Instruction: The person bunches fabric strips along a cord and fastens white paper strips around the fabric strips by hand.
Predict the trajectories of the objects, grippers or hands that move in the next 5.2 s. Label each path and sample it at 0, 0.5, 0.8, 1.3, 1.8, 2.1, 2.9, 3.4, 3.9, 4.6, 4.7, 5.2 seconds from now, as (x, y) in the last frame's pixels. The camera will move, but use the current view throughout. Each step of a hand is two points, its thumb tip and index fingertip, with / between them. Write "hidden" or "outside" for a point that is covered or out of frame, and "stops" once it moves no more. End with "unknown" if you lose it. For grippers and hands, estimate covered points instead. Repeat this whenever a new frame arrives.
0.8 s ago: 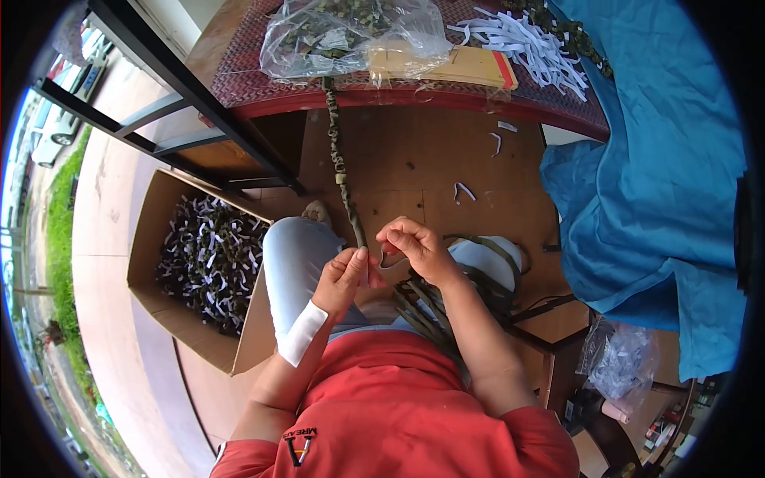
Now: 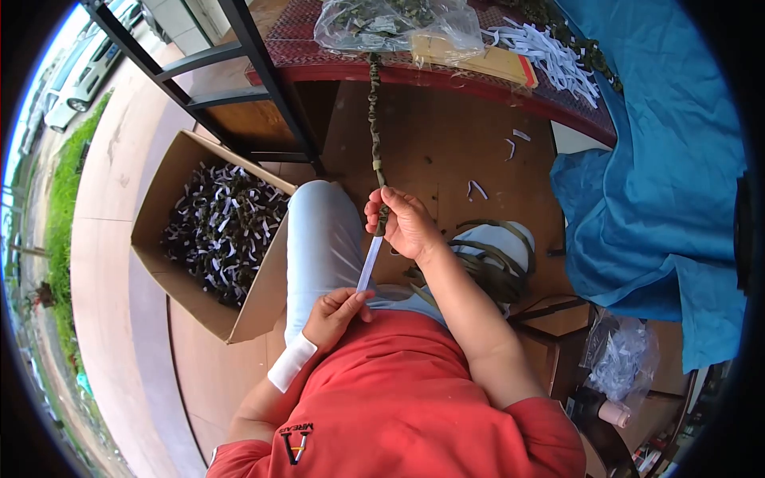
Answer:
olive green fabric strip: (377, 155) (375, 214) (368, 226) (387, 227) (392, 241) (383, 252) (393, 281) (386, 278) (394, 296) (416, 168) (418, 152) (376, 246)
white paper strip: (369, 263) (372, 335) hidden hidden hidden hidden hidden (381, 221) (390, 240) (388, 175) (395, 129) (335, 222)
thin cord with hooked end: (374, 131) (369, 150) (368, 152) (376, 147) (376, 123) (375, 136) (380, 151) (377, 134) stops
left hand: (361, 296)/(373, 298) (359, 319)/(369, 326) (373, 345)/(377, 350) (385, 275)/(395, 282) (359, 277)/(367, 282) (386, 295)/(391, 299) (343, 340)/(348, 342) (386, 304)/(390, 306) (384, 282)/(381, 293) (371, 213)/(377, 223) (369, 211)/(376, 213) (299, 210)/(293, 234)
right hand: (389, 188)/(377, 200) (379, 331)/(375, 330) (426, 297)/(406, 303) (393, 316)/(389, 309) (393, 295)/(407, 298) (421, 257)/(411, 259) (385, 322)/(391, 319) (400, 215)/(378, 223) (384, 300)/(389, 294) (401, 170)/(404, 170) (405, 133)/(404, 138) (364, 237)/(374, 232)

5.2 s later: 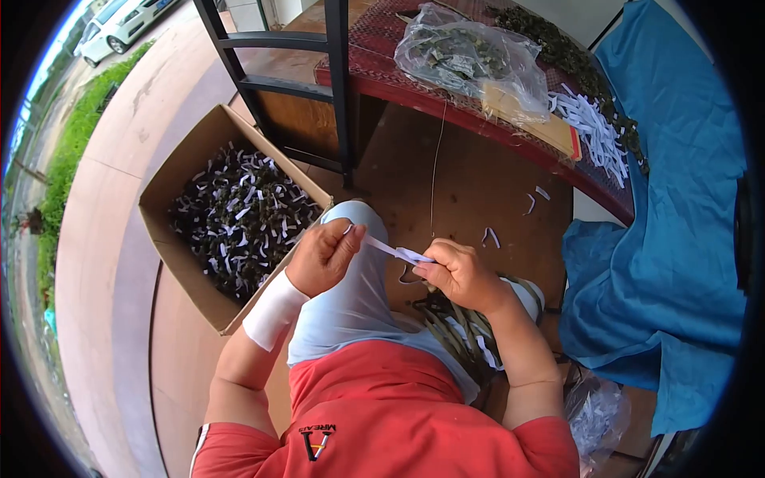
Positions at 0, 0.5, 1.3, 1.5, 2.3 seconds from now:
olive green fabric strip: (428, 282) (360, 309) hidden hidden hidden
white paper strip: (394, 251) (339, 278) hidden hidden hidden
olive green fabric strip: hidden hidden (446, 295) (444, 296) (462, 315)
left hand: (362, 231)/(348, 252) (348, 283)/(344, 295) (351, 283)/(367, 282) (398, 299)/(408, 301) (449, 281)/(456, 291)
right hand: (419, 271)/(427, 269) (359, 287)/(352, 279) (460, 302)/(469, 297) (461, 303)/(470, 298) (471, 343)/(475, 342)

